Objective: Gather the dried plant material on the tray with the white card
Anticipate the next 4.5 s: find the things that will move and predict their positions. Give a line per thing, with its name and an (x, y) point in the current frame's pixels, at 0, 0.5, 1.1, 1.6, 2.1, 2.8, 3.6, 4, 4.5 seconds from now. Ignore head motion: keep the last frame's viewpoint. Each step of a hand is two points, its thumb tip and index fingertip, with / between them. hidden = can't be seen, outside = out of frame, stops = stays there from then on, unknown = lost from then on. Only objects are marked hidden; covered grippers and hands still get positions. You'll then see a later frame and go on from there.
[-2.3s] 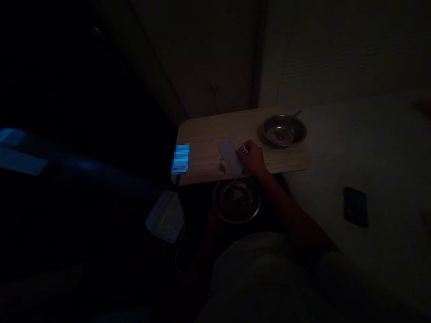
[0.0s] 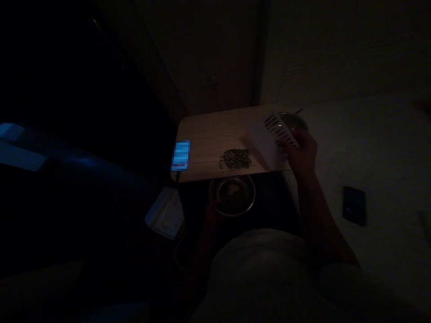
white slotted card: (273, 141) (295, 159) (286, 160) (281, 162) (281, 164) (281, 165) stops
round steel bowl: (232, 195) (239, 196) (258, 193) stops
left hand: (217, 199)/(216, 196) (225, 202)/(223, 196) (246, 194)/(248, 190) stops
right hand: (283, 139)/(285, 136) (306, 155)/(310, 153) (297, 157)/(300, 153) (291, 159)/(294, 156) (291, 160)/(293, 157) (290, 161)/(292, 158) (287, 162)/(289, 159) stops

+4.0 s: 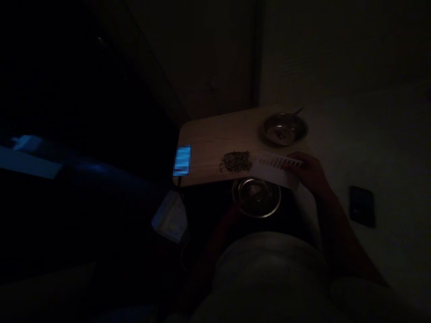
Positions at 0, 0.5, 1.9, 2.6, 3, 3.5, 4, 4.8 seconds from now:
white slotted card: (277, 170) (277, 169) (275, 171) (275, 172) (272, 168) (248, 170) (239, 171) (239, 169)
round steel bowl: (257, 196) (256, 196) hidden hidden (253, 196) (240, 200) (235, 199) (226, 197)
right hand: (283, 165)/(286, 162) (284, 166)/(286, 162) (284, 167)/(284, 165) (284, 167)/(285, 167) (281, 164)/(282, 164) (255, 163)/(256, 163) (244, 166)/(244, 166) (244, 164)/(245, 162)

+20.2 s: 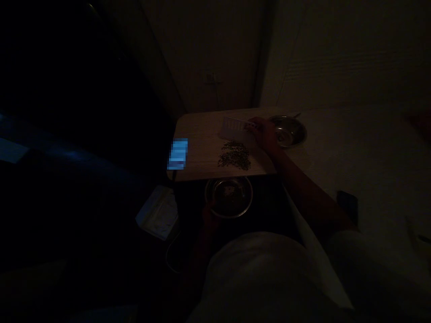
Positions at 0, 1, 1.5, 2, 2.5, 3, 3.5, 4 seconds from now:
white slotted card: (238, 130) (252, 127) (252, 126) (247, 126) (237, 126) (230, 129) (224, 131) (218, 134)
pile of dried plant material: (234, 156) (234, 156) (234, 156) (234, 156) (233, 156) (233, 157) (230, 158) (225, 157)
right hand: (247, 126)/(246, 124) (258, 122)/(261, 118) (257, 121)/(263, 115) (250, 121)/(256, 115) (244, 123)/(249, 116) (237, 124)/(239, 118) (229, 125)/(231, 120) (222, 129)/(225, 123)

